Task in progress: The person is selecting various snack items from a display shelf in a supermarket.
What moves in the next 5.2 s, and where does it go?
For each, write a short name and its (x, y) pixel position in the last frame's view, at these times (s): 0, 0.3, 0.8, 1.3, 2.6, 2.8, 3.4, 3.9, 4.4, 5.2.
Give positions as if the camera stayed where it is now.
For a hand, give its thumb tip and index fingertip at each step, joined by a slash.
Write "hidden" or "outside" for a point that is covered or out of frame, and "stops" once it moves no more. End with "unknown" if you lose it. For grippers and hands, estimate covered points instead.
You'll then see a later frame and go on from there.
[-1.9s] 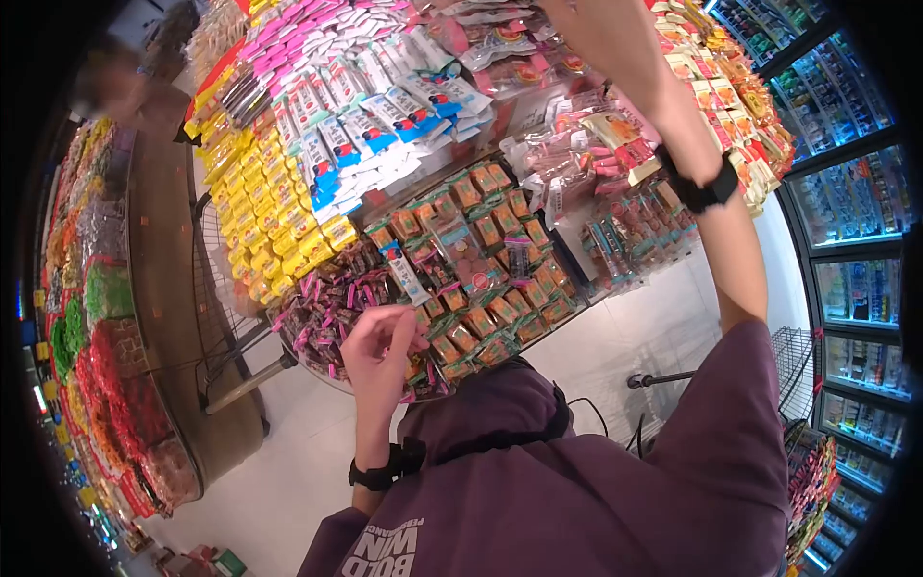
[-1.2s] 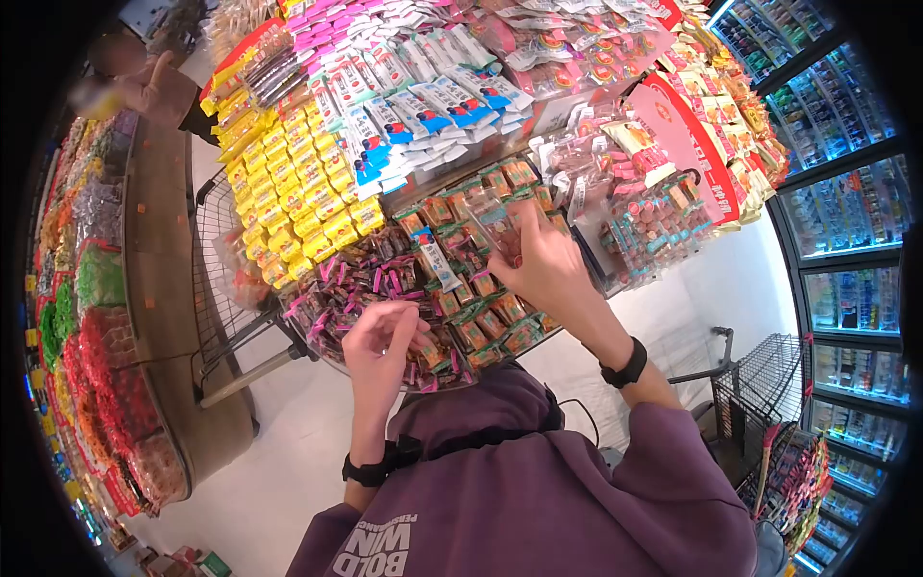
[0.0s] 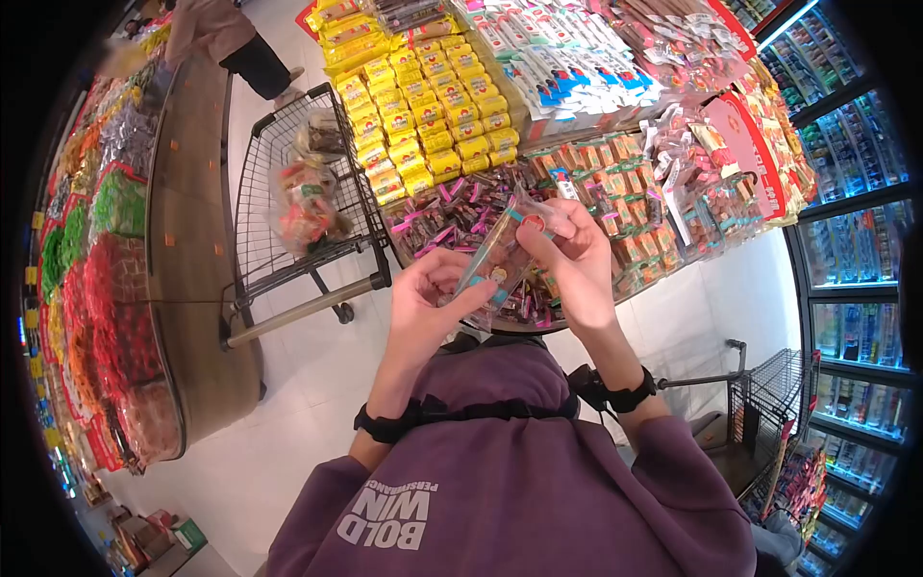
clear snack packet with teal label: (506, 252) (472, 289) (470, 288) (480, 261) (467, 272) (479, 269) (547, 259) (613, 240) (630, 212) (658, 232)
left hand: (490, 290)/(479, 264) (457, 283)/(451, 254) (455, 286)/(462, 256) (464, 304)/(457, 265) (430, 283)/(446, 271) (444, 282)/(457, 268) (519, 267)/(545, 254) (615, 241)/(610, 192) (631, 223)/(639, 193) (670, 223)/(663, 203)
right hand: (520, 239)/(533, 209) (478, 311)/(484, 295) (487, 322)/(490, 316) (513, 239)/(539, 214) (478, 279)/(468, 261) (491, 276)/(482, 259) (571, 262)/(570, 245) (646, 240)/(648, 230) (664, 256)/(668, 234) (687, 232)/(694, 199)

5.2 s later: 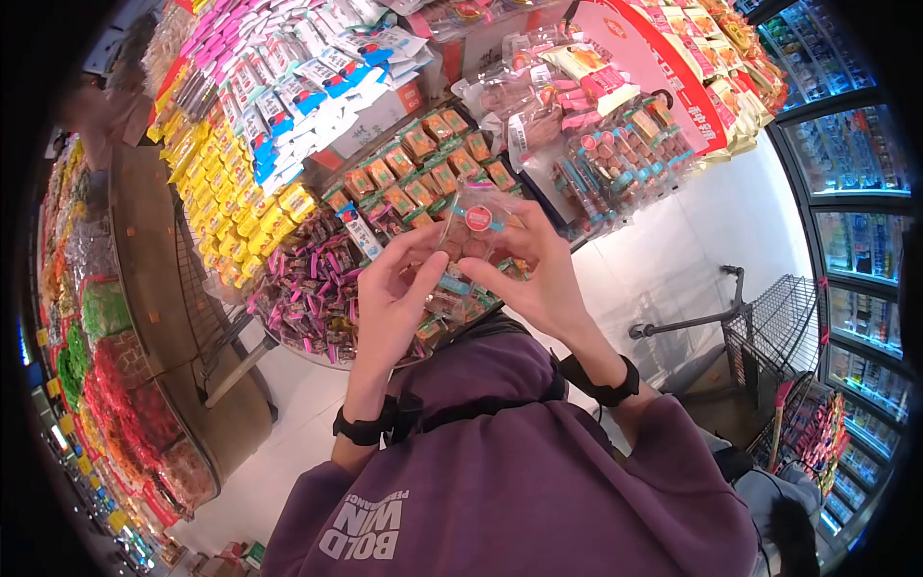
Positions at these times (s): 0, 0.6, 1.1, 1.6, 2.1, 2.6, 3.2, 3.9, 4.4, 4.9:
clear snack packet with teal label: (470, 248) (565, 182) (579, 188) stops
dark candy with pink wrapper ends: (478, 204) (478, 204) (478, 204) (467, 202) (287, 317) (251, 357) (231, 405) (234, 414) (233, 415) (239, 435)
left hand: (440, 259)/(436, 225) (419, 257)/(428, 241) (425, 265)/(429, 249) (389, 295)/(396, 278) (281, 332)/(262, 296) (244, 376)/(217, 334) (238, 411)/(208, 399) (236, 423)/(205, 400) (236, 422)/(192, 413) (234, 429)/(191, 422)
right hand: (466, 265)/(488, 199) (558, 198)/(564, 176) (513, 192)/(528, 181) (462, 206)/(475, 185) (291, 325)/(293, 315) (262, 375)/(256, 338) (247, 414)/(220, 416) (248, 427)/(224, 420) (255, 423)/(235, 419) (252, 441)/(235, 437)

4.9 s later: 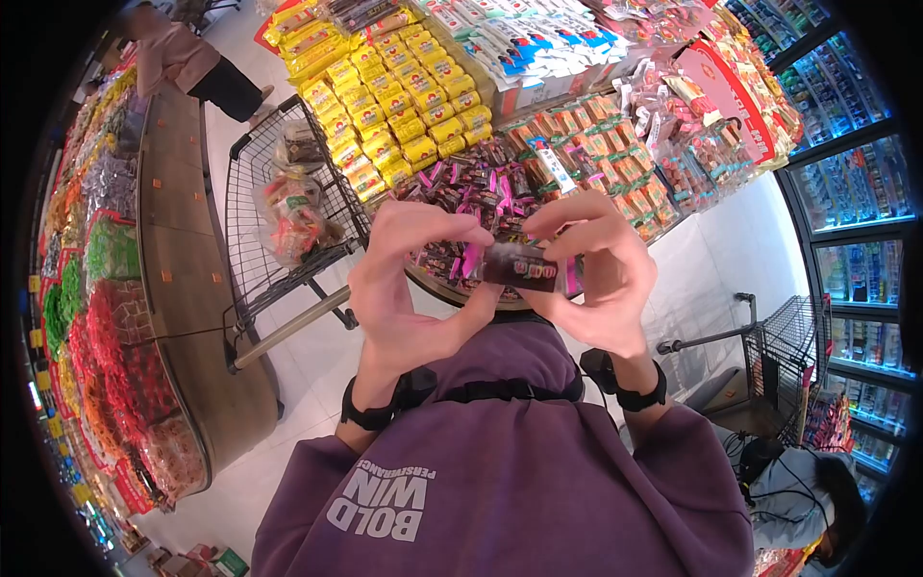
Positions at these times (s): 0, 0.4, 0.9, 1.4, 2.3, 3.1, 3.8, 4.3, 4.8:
dark candy with pink wrapper ends: (518, 268) (501, 263) (512, 240) (503, 231) (517, 189) hidden hidden hidden hidden
white and blue hawthorn blueberry bar: (552, 164) (552, 164) (552, 164) (552, 164) (552, 164) (541, 152) (474, 217) (491, 212) (501, 249)
left hand: (483, 274)/(466, 219) (480, 286)/(455, 206) (490, 274)/(474, 211) (476, 256)/(458, 215) (463, 241)/(467, 227) (465, 243)/(466, 232) (464, 222)/(466, 205) (471, 229)/(461, 205) (449, 245)/(463, 230)
right hand: (527, 284)/(545, 251) (505, 292)/(546, 196) (513, 256)/(539, 211) (502, 260)/(520, 214) (515, 185)/(528, 179) (551, 167)/(560, 152) (493, 238)/(505, 202) (514, 224)/(525, 189) (540, 256)/(533, 240)

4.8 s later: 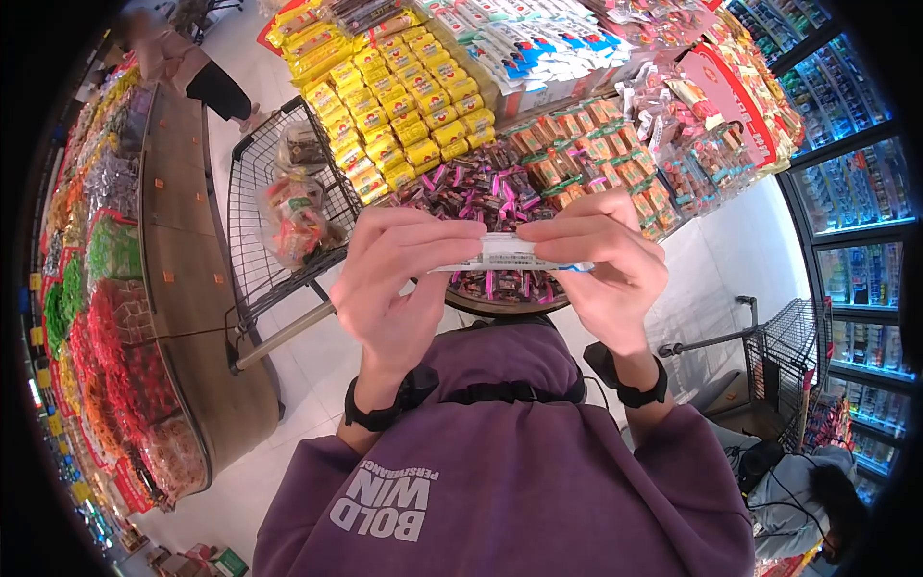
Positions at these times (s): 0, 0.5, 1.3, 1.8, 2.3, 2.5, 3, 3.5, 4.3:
white and blue hawthorn blueberry bar: (505, 254) (481, 251) (495, 275) (506, 282) (506, 274) (508, 280) (503, 272) (512, 259) (511, 254)
left hand: (453, 250)/(467, 235) (476, 256)/(455, 220) (485, 279)/(465, 232) (507, 299)/(469, 219) (501, 293)/(473, 226) (479, 289)/(459, 246) (482, 280)/(468, 242) (491, 276)/(484, 247) (489, 261)/(489, 229)
right hand: (544, 261)/(537, 246) (502, 275)/(535, 227) (517, 283)/(533, 244) (509, 294)/(525, 262) (513, 291)/(532, 260) (528, 292)/(538, 262) (534, 286)/(539, 254) (517, 272)/(531, 247) (532, 259)/(530, 242)

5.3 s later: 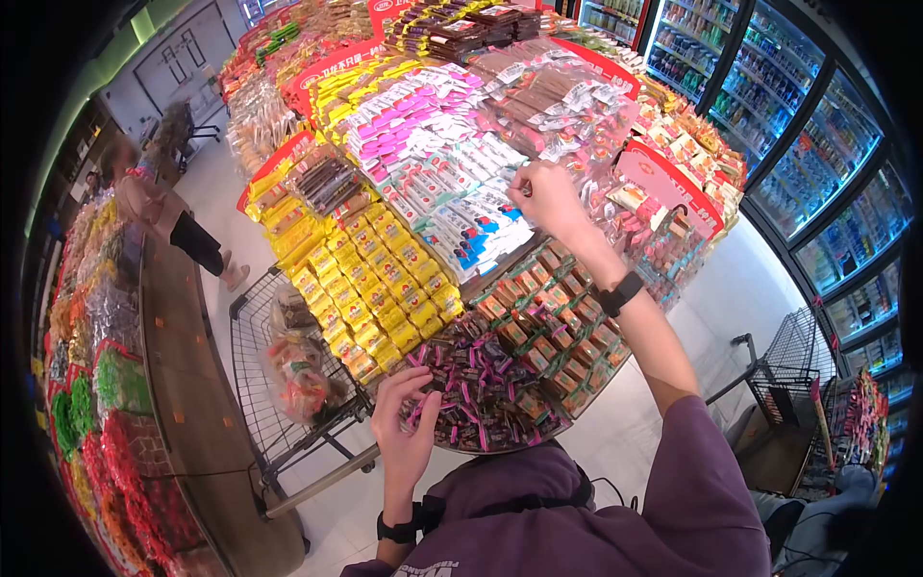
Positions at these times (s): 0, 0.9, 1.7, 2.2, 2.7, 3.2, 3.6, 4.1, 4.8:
dark candy with pink wrapper ends: (526, 326) (526, 326) (526, 326) (526, 326) (526, 326) (541, 315) (563, 343) (531, 380) (447, 424)
left hand: (434, 396)/(426, 379) (463, 407)/(464, 405) (551, 362)/(553, 347) (582, 345)/(572, 335) (574, 357)/(565, 346) (566, 359)/(564, 353) (564, 348)/(550, 342) (534, 386)/(522, 367) (446, 444)/(419, 419)
right hand: (516, 189)/(518, 187) (477, 405)/(471, 400) (576, 351)/(573, 341) (592, 347)/(583, 335) (627, 306)/(624, 300) (553, 319)/(551, 296) (578, 347)/(568, 326) (546, 372)/(541, 360) (453, 440)/(445, 415)

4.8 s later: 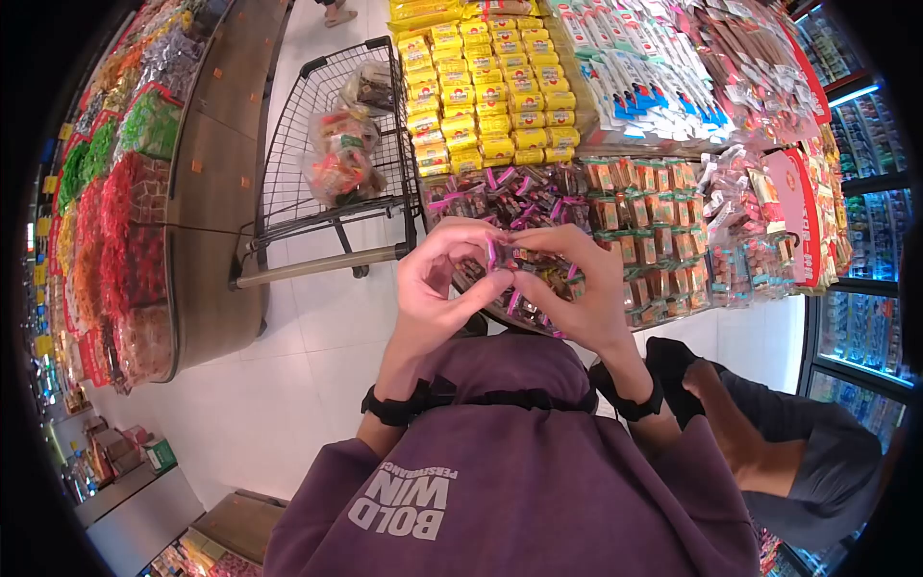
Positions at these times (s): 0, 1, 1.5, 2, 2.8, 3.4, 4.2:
dark candy with pink wrapper ends: (516, 260) (415, 262) (444, 264) (476, 251) hidden hidden hidden
left hand: (503, 282)/(493, 235) (402, 291)/(380, 249) (433, 287)/(427, 241) (450, 279)/(459, 257) (458, 272)/(472, 268) (435, 259)/(452, 250) (344, 246)/(338, 248)
right hand: (514, 282)/(525, 247) (412, 278)/(431, 243) (439, 271)/(452, 246) (506, 269)/(523, 250) (531, 249)/(531, 243) (524, 266)/(519, 259) (514, 274)/(509, 269)

